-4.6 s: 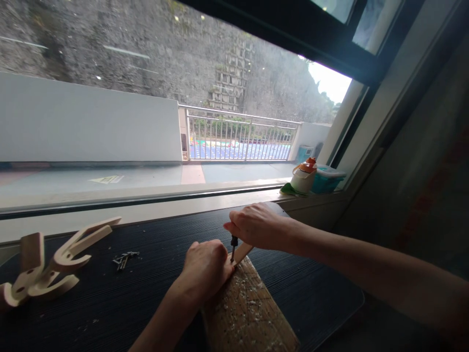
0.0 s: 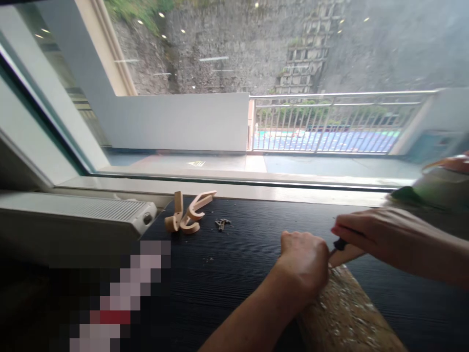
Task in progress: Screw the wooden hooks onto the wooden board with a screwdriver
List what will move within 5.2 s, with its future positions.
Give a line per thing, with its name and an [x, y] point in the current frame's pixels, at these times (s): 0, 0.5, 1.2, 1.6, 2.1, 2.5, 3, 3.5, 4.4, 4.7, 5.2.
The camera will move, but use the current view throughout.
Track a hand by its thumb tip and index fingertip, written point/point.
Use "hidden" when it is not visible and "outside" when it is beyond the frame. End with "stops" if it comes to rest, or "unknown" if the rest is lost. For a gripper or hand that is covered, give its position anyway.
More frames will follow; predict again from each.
small black-handled screwdriver: hidden [344, 243] [342, 241] [344, 239] [372, 226] [359, 213] [346, 216] [364, 205] [362, 239] [356, 216] [367, 211]
curved wooden hook: [339, 258] [335, 259] [336, 257] [337, 256] [338, 263] [321, 261] [321, 261] [314, 259] [304, 221] [302, 210] [317, 209]
rough brown wooden board: [344, 315] [344, 315] [344, 315] [344, 315] [344, 315] [348, 323] [344, 318] [343, 312] [308, 269] [298, 256] [294, 245]
left hand: [331, 263]/[321, 261] [328, 259]/[318, 265] [330, 257]/[320, 268] [330, 259]/[318, 267] [344, 265]/[325, 234] [317, 281]/[307, 255] [314, 277]/[306, 251] [313, 276]/[305, 251] unknown

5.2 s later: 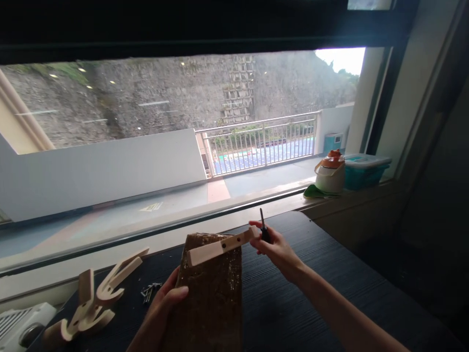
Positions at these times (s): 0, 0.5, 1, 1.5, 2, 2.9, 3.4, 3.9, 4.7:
small black-handled screwdriver: [265, 231] [264, 243] [268, 236] [264, 240] [253, 247] [271, 258] [257, 241] [264, 235] [254, 248]
curved wooden hook: [227, 244] [225, 246] [236, 266] [249, 277] [267, 292] [228, 291] [211, 260] [215, 273] [221, 311]
rough brown wooden board: [210, 296] [209, 293] [217, 300] [232, 314] [247, 329] [218, 333] [206, 317] [218, 324] [238, 350]
left hand: [189, 284]/[191, 259] [187, 287]/[188, 263] [197, 293]/[202, 268] [212, 305]/[205, 271] [225, 303]/[220, 278] [202, 297]/[206, 284] [186, 294]/[192, 265] [181, 293]/[198, 277] [201, 299]/[200, 300]
right hand: [251, 240]/[249, 226] [249, 244]/[245, 243] [253, 239]/[251, 226] [256, 240]/[257, 240] [243, 256]/[238, 255] [262, 269]/[269, 279] [246, 251]/[248, 249] [250, 243]/[254, 240] [245, 260]/[250, 261]

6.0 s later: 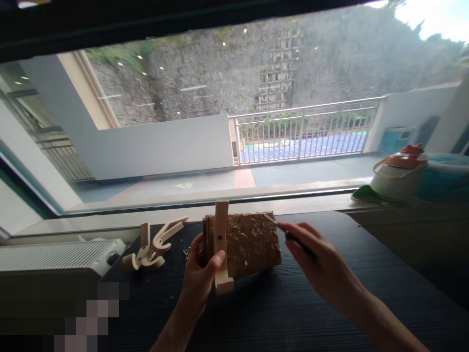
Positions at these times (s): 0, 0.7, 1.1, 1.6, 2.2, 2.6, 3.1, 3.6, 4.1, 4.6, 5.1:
small black-handled screwdriver: [289, 235] [253, 263] [252, 266] [246, 261] [245, 257] [244, 254] [240, 251] [237, 252] [242, 250] [241, 244] [231, 247]
curved wooden hook: [221, 246] [235, 260] [237, 264] [236, 258] [236, 256] [229, 251] [232, 252] [227, 251] [224, 250] [225, 250] [219, 248]
rough brown wooden board: [243, 243] [247, 235] [248, 235] [239, 232] [234, 229] [228, 227] [227, 226] [225, 226] [224, 223] stops
left hand: [220, 249]/[209, 234] [237, 261]/[227, 248] [240, 260]/[230, 248] [236, 256]/[225, 244] [235, 254]/[224, 243] [231, 250]/[218, 237] [230, 247]/[217, 237] [226, 247]/[217, 238] [224, 246]/[216, 237] [226, 245]/[216, 236] [220, 244]/[213, 237]
right hand: [290, 244]/[278, 226] [264, 277]/[247, 266] [262, 276]/[246, 269] [257, 274]/[243, 265] [251, 267]/[241, 263] [242, 257]/[236, 250] [241, 251]/[237, 253] [242, 258]/[237, 260] [239, 260]/[232, 242] [242, 244]/[242, 247] [239, 255]/[233, 254]

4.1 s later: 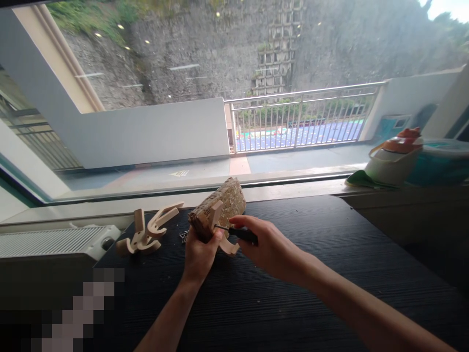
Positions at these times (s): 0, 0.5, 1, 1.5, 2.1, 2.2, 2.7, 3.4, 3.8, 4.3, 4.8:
small black-handled screwdriver: [237, 232] [237, 226] [226, 228] [236, 229] [234, 231] [239, 229] [238, 245] [238, 243] [243, 232] [240, 235] [238, 238]
curved wooden hook: [220, 233] [221, 233] [214, 230] [216, 233] [217, 232] [216, 233] [211, 229] [212, 229] [213, 230] [219, 235] [220, 234]
right hand: [235, 241]/[228, 224] [238, 226]/[237, 229] [235, 236]/[228, 236] [240, 233]/[238, 225] [241, 230]/[239, 233] [245, 228]/[241, 228] [243, 246]/[237, 244] [243, 245]/[237, 242] [246, 237]/[241, 232] [244, 242]/[239, 234] [241, 245]/[235, 238]

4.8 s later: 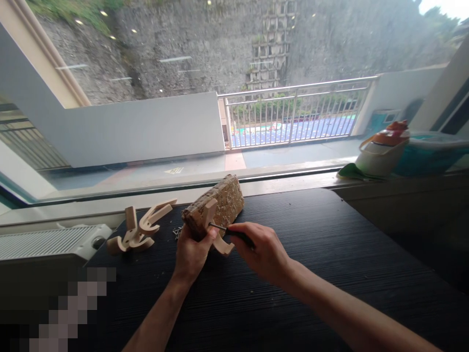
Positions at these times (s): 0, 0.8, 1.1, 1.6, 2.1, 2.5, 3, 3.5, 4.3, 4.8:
right hand: [234, 238]/[228, 231] [238, 236]/[229, 230] [238, 228]/[235, 233] [235, 240]/[234, 236] [241, 236]/[234, 225] [237, 238]/[231, 231] [240, 239]/[230, 233] [237, 230]/[234, 233] [235, 236]/[233, 234] [237, 239]/[230, 234]

